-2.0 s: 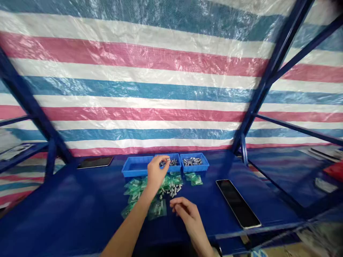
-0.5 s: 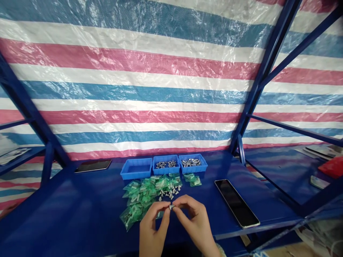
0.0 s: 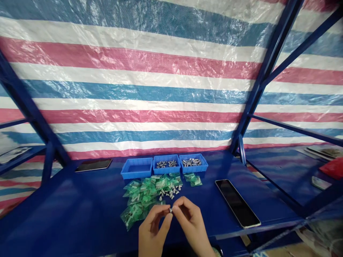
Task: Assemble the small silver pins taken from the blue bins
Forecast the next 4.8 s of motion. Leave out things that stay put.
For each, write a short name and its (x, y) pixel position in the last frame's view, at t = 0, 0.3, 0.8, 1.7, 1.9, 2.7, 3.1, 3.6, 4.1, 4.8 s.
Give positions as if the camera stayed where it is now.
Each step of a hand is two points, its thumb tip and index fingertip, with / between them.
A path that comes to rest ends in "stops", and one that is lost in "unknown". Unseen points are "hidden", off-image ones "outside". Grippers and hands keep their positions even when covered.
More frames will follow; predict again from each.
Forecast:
small silver pin: hidden hidden hidden (171, 202) (171, 204) (170, 209) (169, 208) hidden hidden hidden
small silver pin: hidden hidden hidden hidden hidden hidden hidden hidden (169, 196) (170, 209)
left hand: (170, 213)/(169, 211) (170, 212)/(170, 210) (163, 169)/(164, 161) (165, 207)/(165, 205) (171, 207)/(171, 203) (172, 212)/(170, 205) (169, 210)/(170, 210) (163, 161)/(166, 155) (159, 211)/(163, 210) (168, 213)/(168, 206)
right hand: (173, 205)/(173, 214) (168, 214)/(163, 220) (177, 207)/(171, 209) (174, 201)/(168, 200) (173, 205)/(169, 203) (173, 207)/(173, 213) (168, 208)/(166, 221) (177, 205)/(171, 208) (175, 199)/(168, 198) (172, 208)/(173, 210)

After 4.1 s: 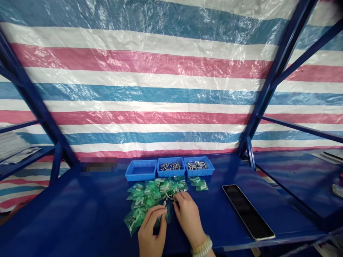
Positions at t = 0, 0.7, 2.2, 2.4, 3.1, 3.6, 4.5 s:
small silver pin: (174, 200) (176, 215) hidden hidden hidden hidden hidden
small silver pin: hidden hidden hidden (183, 200) (178, 214) (177, 216) hidden
left hand: (163, 216)/(168, 215) (173, 220)/(173, 212) (168, 218)/(172, 214) (169, 217)/(172, 215) (174, 220)/(174, 213) (177, 219)/(176, 215) (170, 207)/(174, 203)
right hand: (180, 203)/(173, 203) (177, 214)/(178, 216) (188, 200)/(180, 197) (188, 202)/(182, 203) (179, 214)/(180, 214) (178, 213)/(178, 221) (190, 196)/(182, 191)

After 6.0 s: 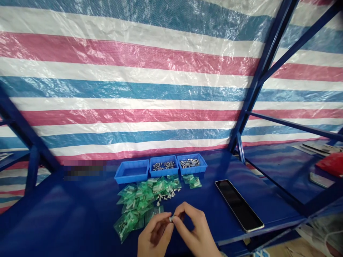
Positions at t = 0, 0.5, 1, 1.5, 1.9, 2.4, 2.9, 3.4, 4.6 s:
small silver pin: (171, 219) (164, 166) hidden hidden hidden hidden hidden hidden hidden
small silver pin: hidden hidden hidden hidden hidden hidden hidden (172, 195) (171, 214)
left hand: (171, 222)/(170, 216) (165, 170)/(166, 169) (164, 204)/(167, 203) (170, 213)/(170, 209) (167, 212)/(171, 213) (171, 216)/(171, 213) (163, 168)/(163, 162) (161, 216)/(163, 213) (170, 216)/(171, 215)
right hand: (174, 216)/(175, 223) (178, 205)/(173, 206) (185, 194)/(176, 194) (172, 213)/(167, 216) (175, 212)/(173, 215) (171, 212)/(168, 225) (176, 203)/(171, 206) (177, 196)/(171, 198) (170, 214)/(164, 224)

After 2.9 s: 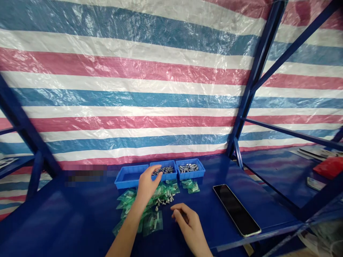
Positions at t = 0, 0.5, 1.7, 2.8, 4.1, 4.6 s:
small silver pin: hidden (171, 200) (169, 217) hidden hidden hidden
small silver pin: hidden hidden hidden (171, 200) (171, 216) hidden
left hand: (163, 172)/(163, 167) (160, 219)/(162, 217) (169, 219)/(169, 218) unknown
right hand: (175, 207)/(171, 210) (177, 201)/(170, 203) (169, 217)/(163, 227) (177, 202)/(172, 204) (170, 219)/(169, 231) (179, 208)/(173, 209)

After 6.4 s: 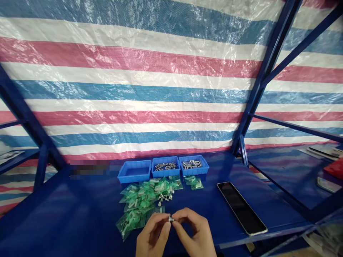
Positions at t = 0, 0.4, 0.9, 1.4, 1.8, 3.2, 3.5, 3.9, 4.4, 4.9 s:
small silver pin: (171, 219) (170, 220) (172, 180) hidden hidden hidden hidden hidden hidden hidden
small silver pin: hidden hidden hidden hidden hidden (175, 220) (174, 219) (174, 196) hidden hidden
left hand: (169, 223)/(169, 219) (171, 223)/(170, 218) (170, 182)/(173, 180) (153, 208)/(158, 200) (158, 217)/(156, 200) unknown
right hand: (174, 220)/(171, 223) (173, 216)/(173, 226) (169, 221)/(164, 221) (178, 203)/(171, 200) (180, 199)/(173, 191) (178, 219)/(176, 221) (176, 218)/(172, 224) (171, 228)/(167, 221) (180, 206)/(172, 202) (174, 200)/(168, 200)

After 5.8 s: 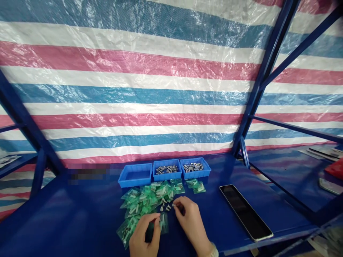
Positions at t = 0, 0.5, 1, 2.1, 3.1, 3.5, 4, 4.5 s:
small silver pin: (174, 206) (177, 221) (178, 218) hidden hidden hidden hidden hidden
small bunch of silver pins: (166, 206) (166, 206) (166, 206) (165, 205) (176, 208) stops
right hand: (178, 207)/(173, 207) (180, 219)/(179, 223) (175, 226)/(170, 231) (174, 205)/(165, 198) (178, 209)/(172, 206) (169, 204)/(163, 202) (165, 200)/(161, 202) (177, 205)/(176, 204)

